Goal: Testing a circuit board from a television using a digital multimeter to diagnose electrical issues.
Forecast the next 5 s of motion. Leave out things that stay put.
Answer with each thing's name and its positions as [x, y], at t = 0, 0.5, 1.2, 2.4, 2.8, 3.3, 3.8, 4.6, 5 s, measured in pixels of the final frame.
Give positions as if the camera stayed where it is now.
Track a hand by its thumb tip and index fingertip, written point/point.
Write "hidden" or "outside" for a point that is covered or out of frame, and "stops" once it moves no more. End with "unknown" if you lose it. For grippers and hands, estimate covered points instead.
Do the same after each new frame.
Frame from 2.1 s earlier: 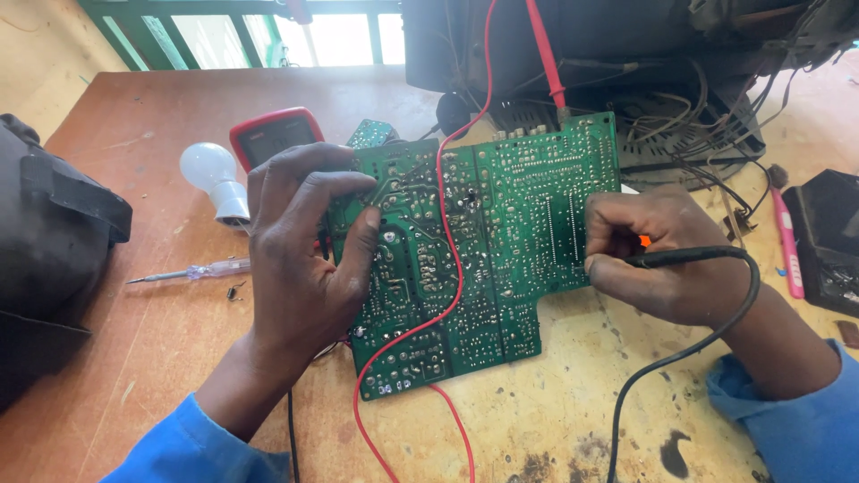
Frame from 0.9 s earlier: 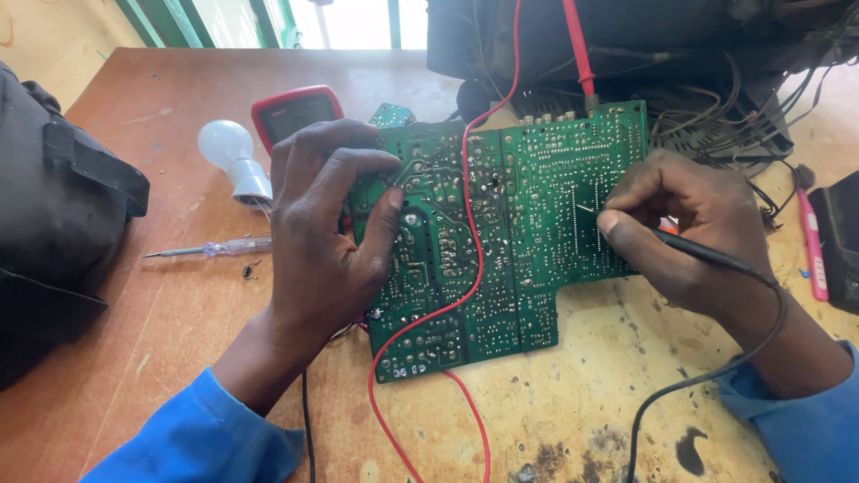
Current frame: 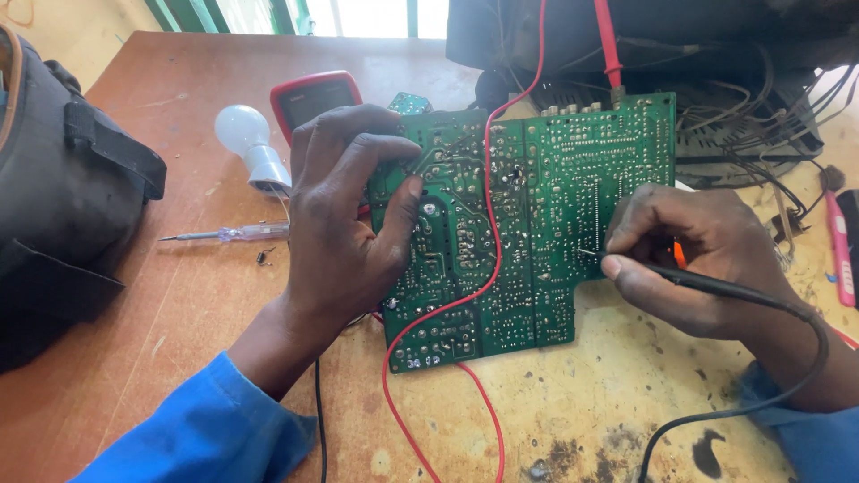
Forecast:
black multimeter probe: [680, 278] [647, 284] [648, 290] stops
right hand: [606, 263]/[619, 262] [578, 292]/[594, 285] [575, 297]/[593, 294] [574, 289]/[596, 294] [572, 286]/[594, 295] [569, 290]/[594, 296] [567, 287]/[591, 295] [573, 286]/[592, 292] [577, 289]/[597, 288]

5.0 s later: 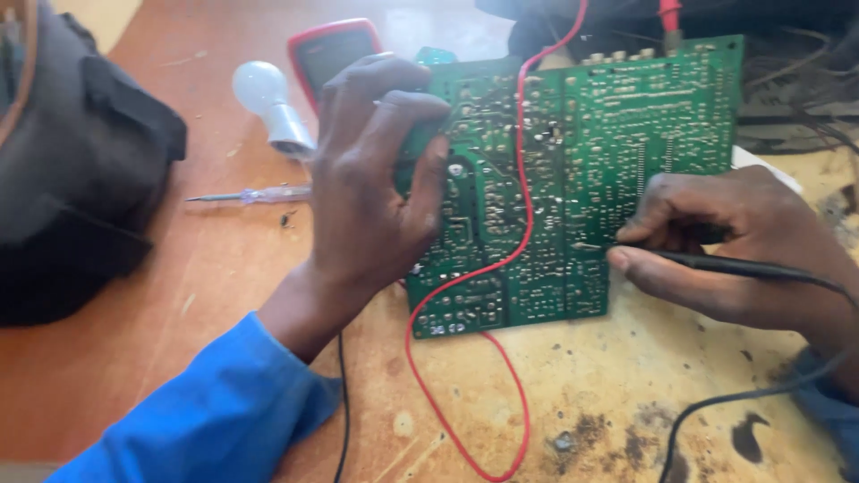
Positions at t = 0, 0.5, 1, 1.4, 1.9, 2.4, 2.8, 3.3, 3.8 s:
green circuit board: [553, 190] [559, 189] [553, 194] [555, 196] [535, 217] stops
black multimeter probe: [702, 263] [702, 260] [713, 239] [707, 200] outside hidden hidden hidden hidden
black CRT television: [705, 19] [705, 19] [705, 19] [705, 19] [705, 19] outside outside outside outside
left hand: [439, 132]/[444, 122] [436, 137]/[441, 114] [434, 135]/[442, 115] [433, 121]/[443, 111] outside outside outside outside outside
right hand: [613, 260]/[636, 260] [621, 261]/[634, 255] [619, 233]/[623, 230] [639, 195]/[647, 164] outside outside [843, 113]/[838, 131] outside outside

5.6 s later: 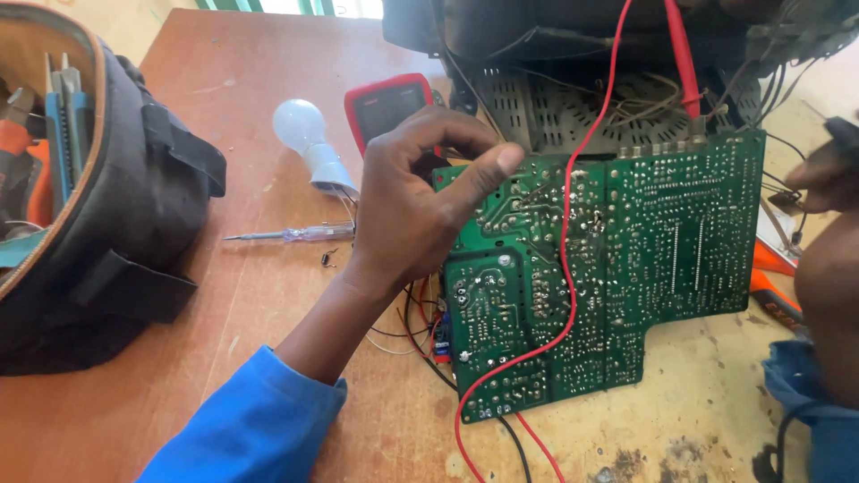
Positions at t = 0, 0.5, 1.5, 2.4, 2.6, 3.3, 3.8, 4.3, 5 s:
black multimeter probe: hidden [746, 223] [766, 240] [715, 256] [701, 259] [683, 257] [683, 264] [675, 264] [670, 264]
left hand: [514, 155]/[497, 167] [480, 178]/[487, 167] [477, 184]/[482, 169] [565, 273]/[558, 247] [559, 272]/[547, 249] [557, 264]/[556, 250] [554, 257]/[556, 254] [559, 265]/[571, 243] [562, 264]/[571, 246]

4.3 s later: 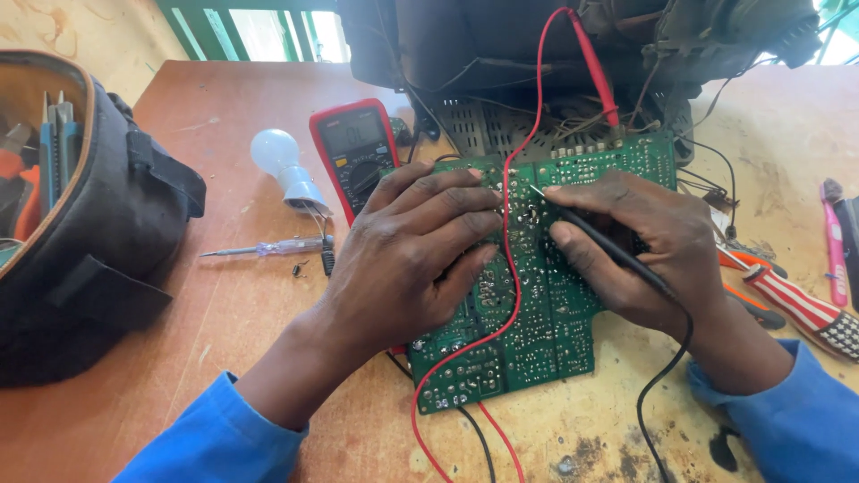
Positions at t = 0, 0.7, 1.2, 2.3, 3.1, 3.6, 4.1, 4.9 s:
black multimeter probe: [603, 241] [599, 242] [599, 244] [599, 245] [600, 246] [600, 245] [647, 205] [716, 121]
right hand: [556, 225]/[549, 196] [551, 224]/[545, 195] [550, 225]/[545, 194] [549, 227]/[544, 194] [552, 229]/[549, 200] [552, 229]/[559, 209] [596, 186]/[596, 161] [646, 130]/[636, 128]

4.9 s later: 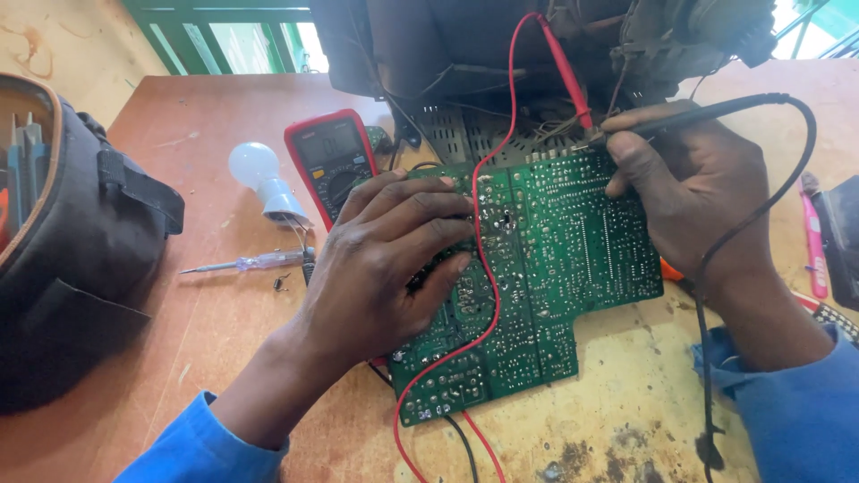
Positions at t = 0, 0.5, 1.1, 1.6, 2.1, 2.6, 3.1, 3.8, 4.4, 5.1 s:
black multimeter probe: [685, 118] [682, 120] [693, 117] [684, 123] [674, 137] [644, 155] [643, 160] [641, 172] [626, 186] [623, 215]
right hand: [617, 128]/[609, 127] [611, 134]/[605, 130] [622, 129]/[617, 125] [622, 131]/[616, 130] [604, 142]/[602, 133] [587, 156]/[583, 138] [584, 180]/[575, 174] [582, 191]/[576, 185] [566, 202]/[558, 191] [564, 248]/[559, 236]

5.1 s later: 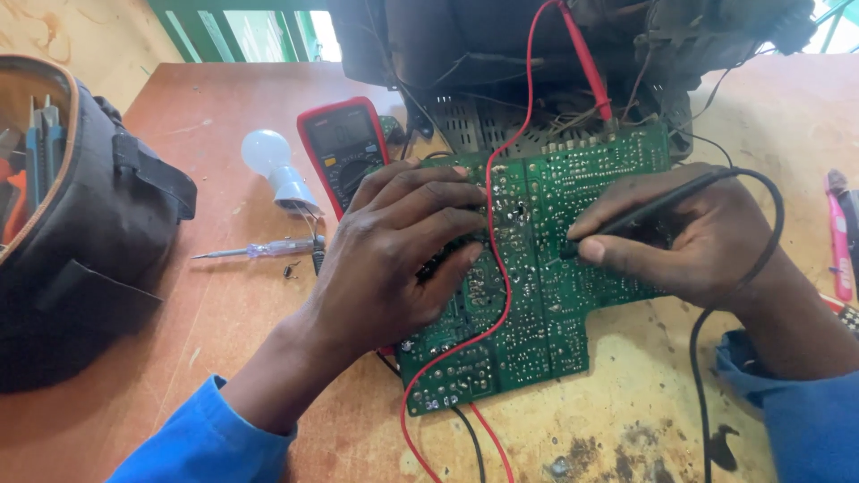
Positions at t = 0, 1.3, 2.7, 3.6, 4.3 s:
black multimeter probe: [642, 213] [644, 265] [648, 270] [636, 268] [636, 271]
right hand: [580, 246]/[575, 234] [562, 281]/[579, 287] stops

